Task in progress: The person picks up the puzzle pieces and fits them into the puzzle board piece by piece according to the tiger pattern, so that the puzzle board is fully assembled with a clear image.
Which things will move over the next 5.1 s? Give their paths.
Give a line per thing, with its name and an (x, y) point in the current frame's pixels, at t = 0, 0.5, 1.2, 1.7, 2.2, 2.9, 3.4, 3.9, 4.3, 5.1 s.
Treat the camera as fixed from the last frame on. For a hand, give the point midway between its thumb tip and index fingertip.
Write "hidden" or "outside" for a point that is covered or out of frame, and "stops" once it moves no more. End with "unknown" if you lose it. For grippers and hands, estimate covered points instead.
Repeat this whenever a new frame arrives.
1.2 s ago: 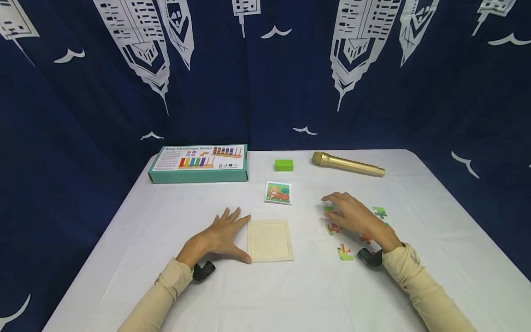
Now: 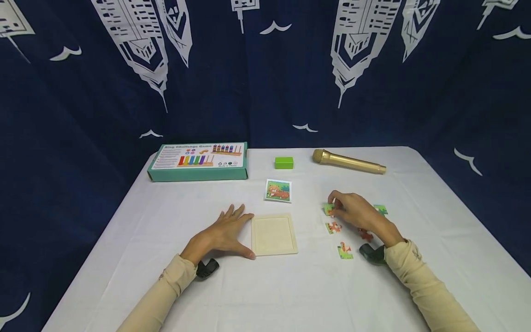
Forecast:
green and orange corner puzzle piece: (329, 209) (327, 209) (316, 211) (302, 211) (286, 214) (268, 217) (264, 222) stops
right hand: (336, 209) (335, 206) (324, 208) (309, 208) (294, 210) (278, 214) (273, 219) stops

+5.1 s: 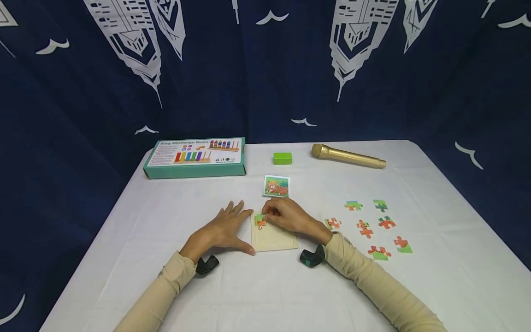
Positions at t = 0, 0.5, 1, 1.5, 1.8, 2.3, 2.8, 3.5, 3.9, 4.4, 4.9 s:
right hand: (269, 217) (268, 219) (267, 220) (267, 218) (267, 218) (266, 217) (269, 216) (275, 213) (311, 204) (356, 204) (359, 208)

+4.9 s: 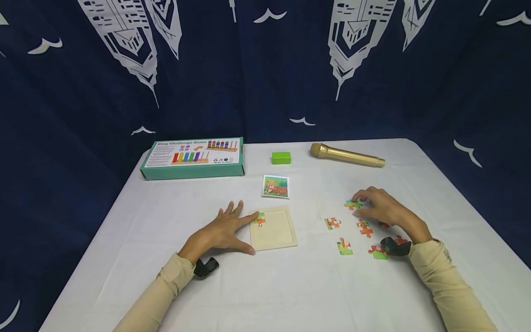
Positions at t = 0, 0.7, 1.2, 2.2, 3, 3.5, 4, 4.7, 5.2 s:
green and orange edge puzzle piece: (354, 205) (354, 205) (352, 205) (316, 202) (297, 208) (286, 213) (278, 216) (273, 218) (272, 219)
right hand: (359, 208) (359, 206) (360, 203) (324, 200) (308, 207) (297, 213) (289, 214) (285, 215) (283, 217)

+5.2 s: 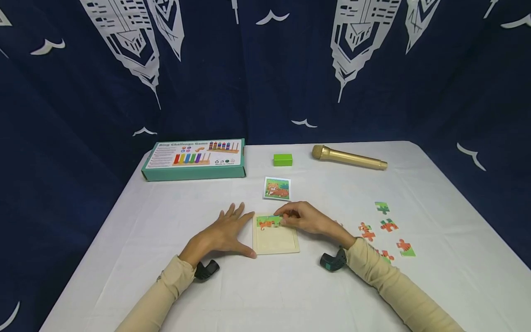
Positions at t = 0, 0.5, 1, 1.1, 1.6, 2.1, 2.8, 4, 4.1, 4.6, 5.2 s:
right hand: (284, 219) (284, 219) (284, 220) (284, 219) (285, 220) (286, 221) (285, 222) (355, 197) (361, 195) (384, 195) (385, 209)

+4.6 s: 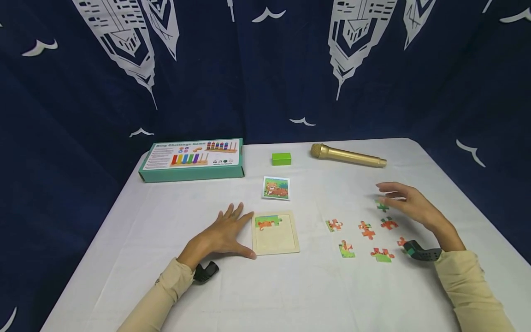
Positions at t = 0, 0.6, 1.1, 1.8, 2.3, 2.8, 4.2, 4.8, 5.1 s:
green corner puzzle piece: (382, 206) (382, 204) (382, 204) (377, 200) (368, 195) (337, 198) (285, 220) stops
right hand: (383, 194) (384, 207) (386, 205) (382, 200) (376, 194) (345, 199) (293, 220) stops

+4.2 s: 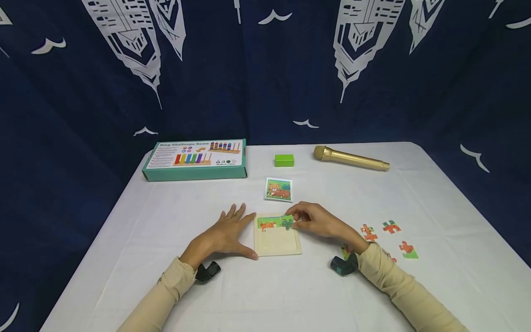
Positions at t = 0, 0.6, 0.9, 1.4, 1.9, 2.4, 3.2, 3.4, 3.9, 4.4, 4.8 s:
right hand: (295, 221) (294, 222) (294, 222) (294, 224) (294, 224) (308, 221) (343, 226) (343, 227) (343, 228) (344, 227) (344, 219)

